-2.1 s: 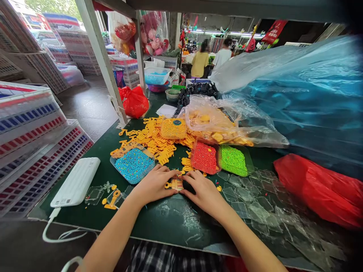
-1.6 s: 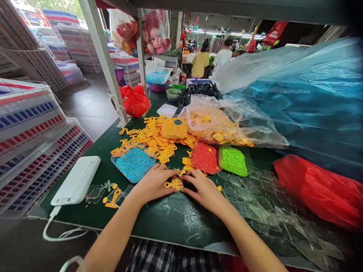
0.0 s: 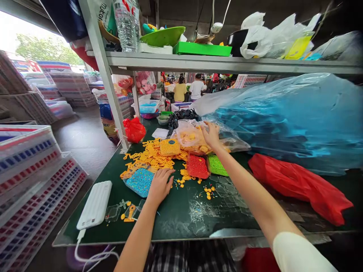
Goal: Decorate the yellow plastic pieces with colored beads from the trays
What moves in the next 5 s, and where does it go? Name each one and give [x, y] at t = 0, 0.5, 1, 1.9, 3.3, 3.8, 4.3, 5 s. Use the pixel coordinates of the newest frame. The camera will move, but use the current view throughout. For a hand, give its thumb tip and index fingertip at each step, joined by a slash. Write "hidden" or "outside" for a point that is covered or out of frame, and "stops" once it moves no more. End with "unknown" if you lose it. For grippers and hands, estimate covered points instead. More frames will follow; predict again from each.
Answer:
yellow plastic piece with ring handle: hidden hidden hidden hidden hidden [184, 169] [185, 165] [181, 195]
left hand: [173, 177]/[176, 172] [184, 182]/[186, 180] unknown
right hand: [201, 125]/[201, 125] [198, 166]/[194, 165] [194, 169]/[188, 169] [196, 168]/[190, 168] [194, 169]/[189, 171] [194, 169]/[189, 171] [193, 166]/[190, 162] [179, 192]/[180, 192]

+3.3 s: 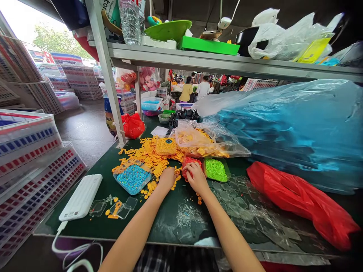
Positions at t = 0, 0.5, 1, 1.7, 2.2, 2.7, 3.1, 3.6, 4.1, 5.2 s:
yellow plastic piece with ring handle: hidden [178, 170] [178, 165] [171, 197] [173, 197] [175, 196] [172, 204] [173, 198] [175, 192] [175, 193]
left hand: [176, 174]/[175, 173] [176, 173]/[176, 172] [183, 168]/[174, 175] [164, 182]/[164, 176] [167, 199]/[175, 199] [166, 208]/[179, 201] [137, 172]/[137, 173] [138, 175]/[135, 176] [176, 186]/[175, 187] [179, 187]/[177, 189]
right hand: [188, 171]/[182, 173] [187, 171]/[182, 172] [186, 168]/[184, 163] [169, 194]/[170, 193] [173, 204]/[173, 196] [177, 202]/[177, 194] [177, 211]/[177, 201] [177, 206]/[179, 197] [177, 198]/[178, 190] [185, 188]/[184, 190]

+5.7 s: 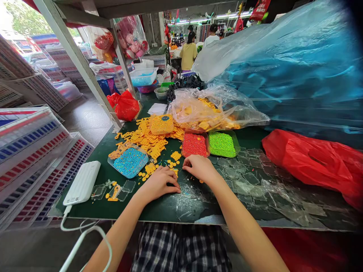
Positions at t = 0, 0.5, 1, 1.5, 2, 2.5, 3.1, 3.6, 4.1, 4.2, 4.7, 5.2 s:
left hand: [182, 191]/[179, 192] [177, 173]/[174, 175] [159, 154]/[168, 158] [152, 132]/[151, 135] [169, 131]/[165, 128] [176, 147]/[173, 150] [177, 173]/[176, 175] [174, 167]/[174, 169] [172, 168]/[170, 171] stops
right hand: [184, 167]/[184, 169] [184, 165]/[184, 167] [184, 158]/[185, 164] [205, 143]/[205, 147] [205, 142]/[203, 147] [200, 146]/[199, 147] [195, 149]/[195, 149] [195, 149]/[195, 150] [185, 157]/[186, 159] [182, 162]/[183, 164] [173, 176]/[174, 177] [173, 177]/[173, 179]

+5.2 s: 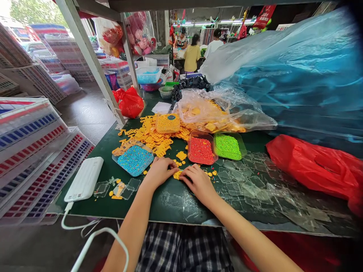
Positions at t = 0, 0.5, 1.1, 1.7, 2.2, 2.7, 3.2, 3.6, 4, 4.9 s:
left hand: [178, 168]/[176, 170] [178, 168]/[176, 170] [177, 141]/[175, 144] [199, 147]/[197, 148] [197, 149]/[196, 151] [204, 147]/[200, 147] [180, 177]/[178, 180] [178, 178]/[177, 180] [180, 182]/[180, 182] [180, 175]/[179, 178]
right hand: [180, 177]/[180, 178] [179, 179]/[180, 180] [179, 179]/[180, 180] [179, 179]/[178, 179] [179, 179]/[179, 178] [198, 167]/[192, 168] [228, 151]/[221, 154] [235, 144]/[233, 146] [227, 141]/[226, 143] [239, 145]/[236, 144]

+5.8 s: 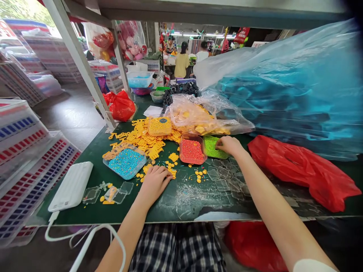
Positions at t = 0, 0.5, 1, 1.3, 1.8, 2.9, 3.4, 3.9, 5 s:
yellow plastic piece with ring handle: [172, 173] [172, 173] [171, 174] [171, 173] [172, 173] [172, 173] [173, 173] hidden [208, 174]
left hand: [172, 176]/[171, 178] [171, 177]/[171, 177] [173, 176]/[172, 175] [167, 173]/[172, 170] [168, 176]/[174, 170] [169, 176]/[172, 175] [171, 177]/[174, 172] [185, 178]/[185, 178] [220, 148]/[221, 148]
right hand: [217, 147]/[217, 147] [178, 169]/[178, 169] [176, 173]/[175, 175] [173, 176]/[174, 177] [173, 175]/[172, 175] [184, 176]/[182, 175] [197, 170]/[197, 173] [235, 169]/[231, 169] [234, 164]/[232, 166]

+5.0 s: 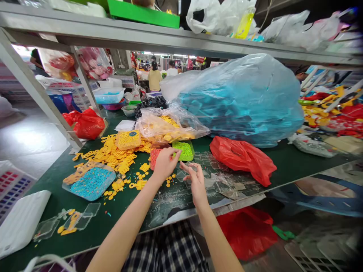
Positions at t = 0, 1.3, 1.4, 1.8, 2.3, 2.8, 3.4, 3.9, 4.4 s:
yellow plastic piece with ring handle: [170, 178] [138, 185] [138, 185] [141, 186] [142, 186] [142, 187] [139, 185] stops
clear plastic cover: [184, 165] [141, 179] [140, 181] [142, 185] [142, 185] [143, 186] [142, 183] [145, 177] [144, 177]
left hand: [179, 153]/[181, 153] [140, 184]/[141, 173] [139, 185]/[141, 175] [139, 191]/[142, 180] [140, 190]/[142, 181] [140, 192]/[142, 183] [138, 188]/[141, 177] [139, 180]/[141, 182] [139, 181]/[139, 183]
right hand: [188, 165]/[189, 167] [136, 175]/[144, 178] [135, 180]/[144, 177] [145, 188]/[146, 181] [146, 188]/[146, 182] [146, 191]/[144, 182] [145, 187]/[145, 180] [144, 181]/[151, 178] [143, 182]/[151, 181]

